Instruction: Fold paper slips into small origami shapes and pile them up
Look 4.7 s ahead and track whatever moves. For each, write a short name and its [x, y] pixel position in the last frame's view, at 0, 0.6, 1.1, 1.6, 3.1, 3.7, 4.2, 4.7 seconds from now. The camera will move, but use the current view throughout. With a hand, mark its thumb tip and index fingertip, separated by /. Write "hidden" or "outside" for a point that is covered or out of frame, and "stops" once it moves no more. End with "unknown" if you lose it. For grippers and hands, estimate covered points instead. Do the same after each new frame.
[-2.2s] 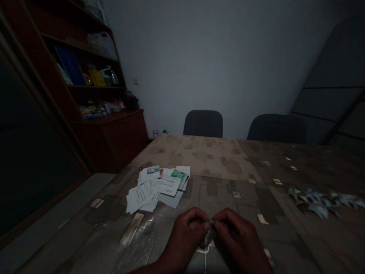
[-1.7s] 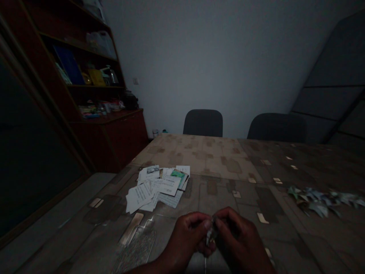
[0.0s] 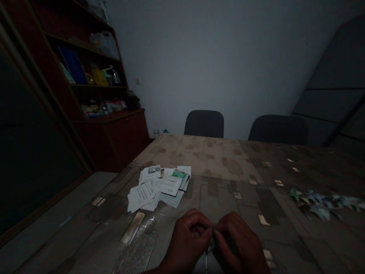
small folded paper slip: [212, 240] [214, 231] [215, 230] [212, 233] [211, 231] [211, 229] [210, 235] [209, 237]
left hand: [212, 233]/[212, 235] [213, 233]/[210, 221] [214, 229]/[209, 223] [212, 228]/[209, 225] [209, 224]/[205, 224] [214, 217]/[207, 222] [215, 221]/[206, 227] [213, 224]/[208, 228]
right hand: [219, 230]/[217, 239] [220, 232]/[212, 232] [224, 234]/[216, 231] [218, 229]/[214, 232] [219, 220]/[213, 229] [220, 218]/[213, 230] [215, 224]/[214, 230] [214, 227]/[216, 232]

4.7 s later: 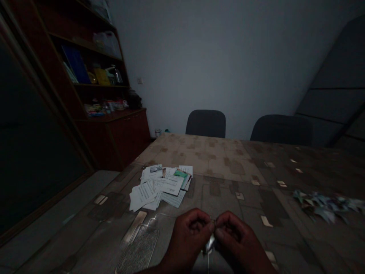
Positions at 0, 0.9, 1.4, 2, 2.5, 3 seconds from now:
small folded paper slip: [212, 237] [212, 237] [213, 237] [213, 236] [212, 231] [214, 230]
left hand: [215, 224]/[210, 229] [213, 225]/[210, 229] [214, 226]/[212, 231] [216, 227]/[212, 232] [219, 236]/[216, 231] [218, 234]/[214, 220]

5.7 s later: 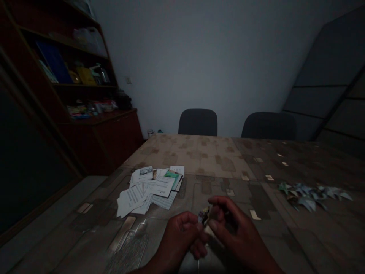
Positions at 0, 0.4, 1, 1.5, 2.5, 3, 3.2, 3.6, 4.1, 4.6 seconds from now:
small folded paper slip: [204, 218] [208, 223] [205, 228] [207, 231] [205, 225] [210, 239] [213, 246] [213, 246] [214, 241] [213, 240]
left hand: [206, 223]/[200, 229] [209, 230]/[202, 234] [207, 225]/[200, 232] [207, 229]/[201, 237] [204, 220]/[198, 230] [206, 246]/[200, 254] [206, 246]/[207, 251] [208, 248]/[205, 256] [211, 250]/[208, 257] [212, 249]/[211, 251]

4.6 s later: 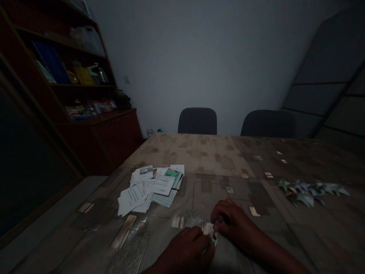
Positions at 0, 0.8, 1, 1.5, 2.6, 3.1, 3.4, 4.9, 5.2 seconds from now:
small folded paper slip: [213, 236] [212, 240] [210, 244] [212, 241] [211, 242] [203, 219] [204, 221] [208, 221] [208, 224]
left hand: [212, 245]/[211, 247] [205, 252]/[206, 258] [206, 251]/[209, 254] [209, 258]/[207, 265] [207, 260]/[205, 256] [202, 233]/[198, 222] [198, 221]/[195, 229] [205, 221]/[205, 219] [209, 230]/[208, 217]
right hand: [219, 226]/[214, 225] [215, 223]/[212, 225] [209, 238]/[208, 234] [215, 243]/[207, 235] [223, 240]/[210, 232] [211, 223]/[213, 225] [210, 223]/[211, 226] [212, 214]/[210, 215] [212, 215]/[210, 215]

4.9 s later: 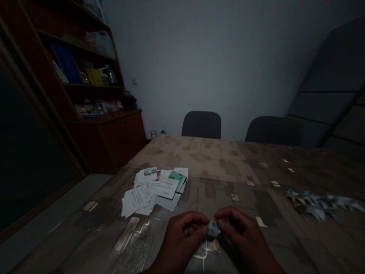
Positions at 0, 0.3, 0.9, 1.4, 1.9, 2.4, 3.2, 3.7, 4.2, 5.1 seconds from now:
small folded paper slip: [213, 228] [213, 232] [217, 233] [217, 233] [215, 235] [211, 229] [209, 228] [208, 227] stops
left hand: [210, 228]/[210, 227] [214, 239]/[213, 224] [216, 238]/[220, 237] [214, 235]/[219, 234] [215, 235]/[208, 228] [210, 231]/[208, 230] [215, 232]/[202, 234] [214, 233]/[204, 229] [211, 230]/[201, 225] [208, 233]/[206, 226]
right hand: [217, 222]/[216, 222] [217, 223]/[215, 223] [220, 218]/[219, 221] [220, 217]/[218, 220] [221, 218]/[219, 218] [216, 222]/[214, 222] [217, 232]/[212, 226] [214, 223]/[214, 235] [209, 227]/[208, 230] [216, 238]/[208, 226]

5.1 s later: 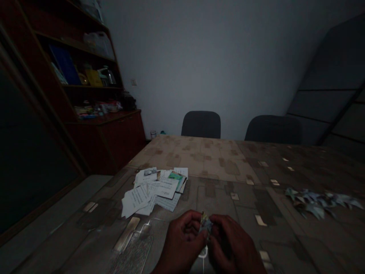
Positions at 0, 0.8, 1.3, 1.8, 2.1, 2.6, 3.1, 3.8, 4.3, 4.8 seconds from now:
small folded paper slip: [205, 226] [208, 228] [208, 230] [208, 235] [209, 235] [213, 228] [214, 229] [212, 231] [213, 240] [213, 244]
left hand: [208, 232]/[206, 226] [210, 239]/[206, 234] [206, 219]/[204, 228] [209, 219]/[202, 232] [207, 217]/[203, 234] [211, 241]/[206, 216] [216, 238]/[212, 222] [217, 236]/[216, 231] [213, 229]/[215, 231] [217, 239]/[219, 237]
right hand: [216, 237]/[208, 225] [219, 232]/[211, 221] [215, 230]/[211, 236] [214, 237]/[209, 237] [217, 237]/[210, 230] [215, 229]/[211, 221] [219, 229]/[215, 233] [216, 229]/[215, 237] [217, 232]/[215, 236] [218, 235]/[210, 236]

